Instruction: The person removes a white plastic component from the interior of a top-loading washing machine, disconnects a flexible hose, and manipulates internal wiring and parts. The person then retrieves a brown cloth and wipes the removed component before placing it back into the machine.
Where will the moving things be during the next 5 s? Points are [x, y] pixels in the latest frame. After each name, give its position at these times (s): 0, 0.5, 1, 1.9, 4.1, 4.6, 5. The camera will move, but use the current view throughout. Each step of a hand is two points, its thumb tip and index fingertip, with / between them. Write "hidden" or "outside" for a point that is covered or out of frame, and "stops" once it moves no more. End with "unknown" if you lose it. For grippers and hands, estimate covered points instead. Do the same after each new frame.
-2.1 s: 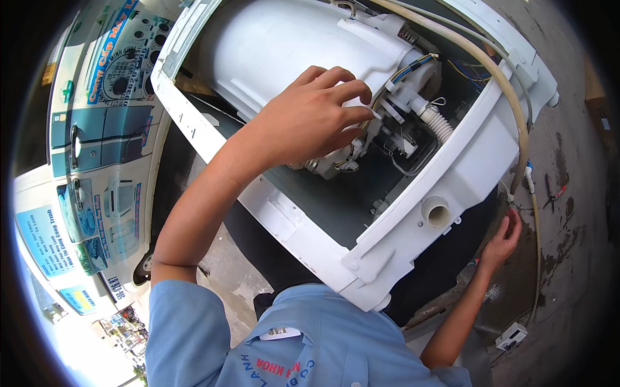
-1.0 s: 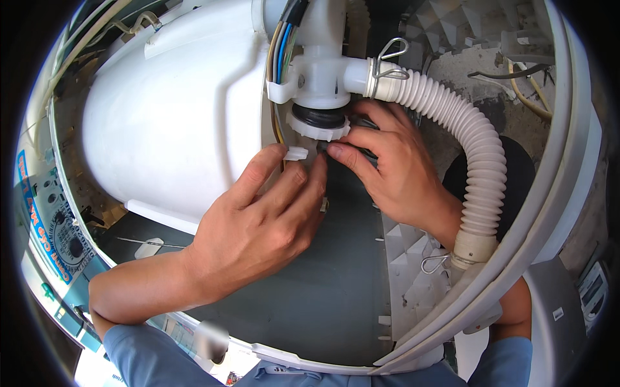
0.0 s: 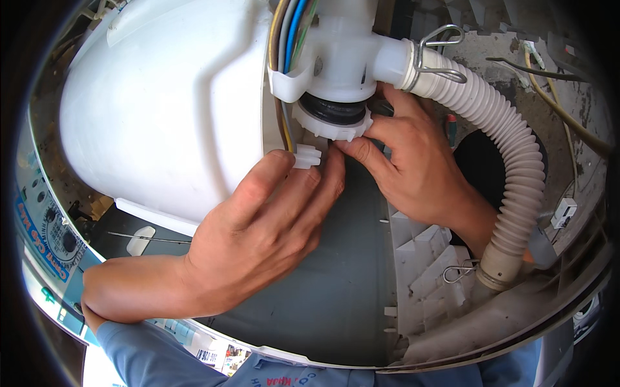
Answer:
white washing machine tub: [172, 106] [172, 106] [114, 83] [206, 159] hidden hidden [200, 155]
left hand: [292, 207]/[310, 175] [292, 203]/[301, 176] [285, 219]/[307, 202] [244, 133]/[274, 98] unknown
right hand: [350, 144]/[343, 122] [356, 137]/[350, 118] [350, 145]/[348, 107] [395, 149]/[391, 122] [332, 171]/[351, 173] [331, 163]/[350, 182] [330, 156]/[335, 148]

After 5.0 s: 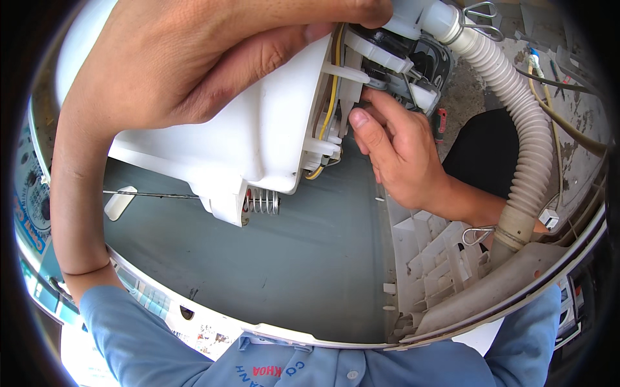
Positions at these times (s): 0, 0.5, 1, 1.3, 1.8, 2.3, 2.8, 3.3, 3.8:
white plastic drain valve cap: [378, 52] [378, 52] [378, 52] [378, 52] [388, 70] [394, 83] [402, 82] [390, 65] [388, 75]
white washing machine tub: [203, 102] [200, 57] [209, 40] [192, 47] [192, 47] [192, 47] [200, 58] [209, 69] [202, 61]
left hand: outside outside outside [331, 12]/outside [359, 47]/outside [378, 109]/[396, 46] [324, 134]/[345, 77] [321, 134]/[338, 78] [323, 136]/[334, 80]
right hand: [355, 113]/[355, 111] [378, 129]/[382, 119] [410, 106]/[418, 78] [441, 93]/[452, 45] [415, 116]/[420, 80] [416, 95]/[421, 66] [419, 90]/[424, 72] [397, 104]/[405, 77] [360, 103]/[386, 111]

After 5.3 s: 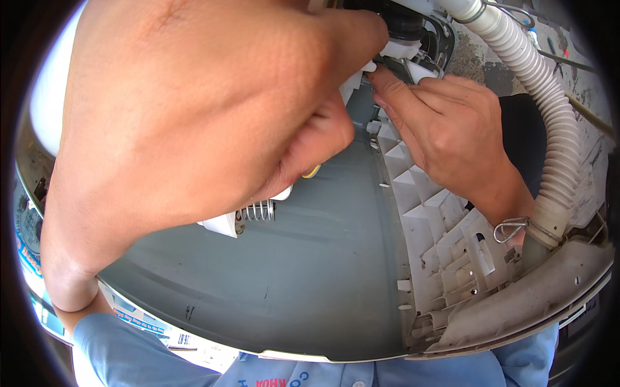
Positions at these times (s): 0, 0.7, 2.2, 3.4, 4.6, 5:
white plastic drain valve cap: [398, 49] [398, 49] [379, 18] [375, 11] outside outside
white washing machine tub: [179, 73] [150, 102] [156, 96] [161, 68] [144, 125] [144, 125]
left hand: [309, 156]/[309, 98] [325, 133]/[312, 70] [310, 48]/outside outside [329, 246]/[324, 221] [398, 158]/[307, 94]
right hand: [390, 109]/[377, 79] [372, 86]/[381, 97] [433, 20]/[412, 21] [422, 51]/[426, 5] outside [400, 21]/outside

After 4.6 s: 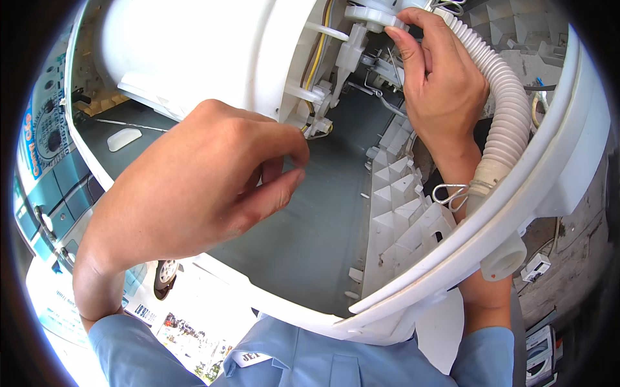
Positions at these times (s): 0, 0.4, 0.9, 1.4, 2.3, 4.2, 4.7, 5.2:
white plastic drain valve cap: [376, 17] [372, 19] [371, 28] [370, 42] [397, 13] [372, 12] stops
left hand: [290, 164]/[293, 151] [361, 135]/[312, 85] [380, 104]/[332, 77] [354, 133]/[325, 77] [372, 151]/[342, 83] unknown
right hand: [399, 25]/[411, 13] [386, 47]/[398, 28] [383, 46]/[393, 27] [387, 56]/[392, 38] [408, 27]/[421, 10] [357, 95]/[326, 87] [333, 100]/[338, 108] [322, 99]/[342, 117]

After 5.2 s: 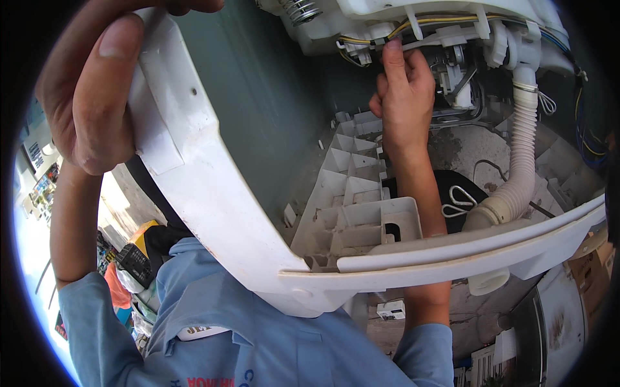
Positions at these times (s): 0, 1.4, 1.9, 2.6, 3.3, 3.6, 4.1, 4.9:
left hand: [99, 66]/[151, 9] [98, 75]/[154, 21] [87, 72]/[143, 12] [102, 79]/[150, 25] [100, 100]/[148, 43] [95, 103]/[156, 39] [81, 90]/[145, 20] [81, 104]/[135, 25]
right hand: [390, 41]/[379, 69] [445, 42]/[415, 59] [389, 50]/[398, 72] [353, 42]/[377, 65] [359, 53]/[369, 69] [352, 49]/[364, 66] [361, 66]/[378, 70] [415, 62]/[412, 49]

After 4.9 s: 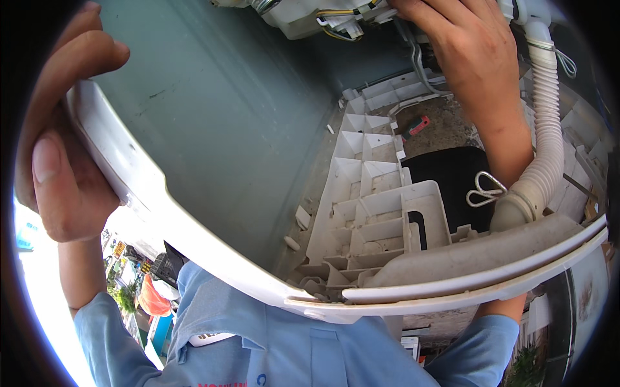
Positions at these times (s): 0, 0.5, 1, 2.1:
white plastic drain valve cap: [505, 9] [499, 15] [498, 16] [470, 17]
left hand: [64, 166]/[94, 70] [60, 181]/[90, 83] [79, 184]/[104, 101] [84, 166]/[111, 73]
right hand: [412, 25]/[404, 12] [406, 23]/[407, 13] [425, 22]/[411, 2] [380, 34]/[374, 20]

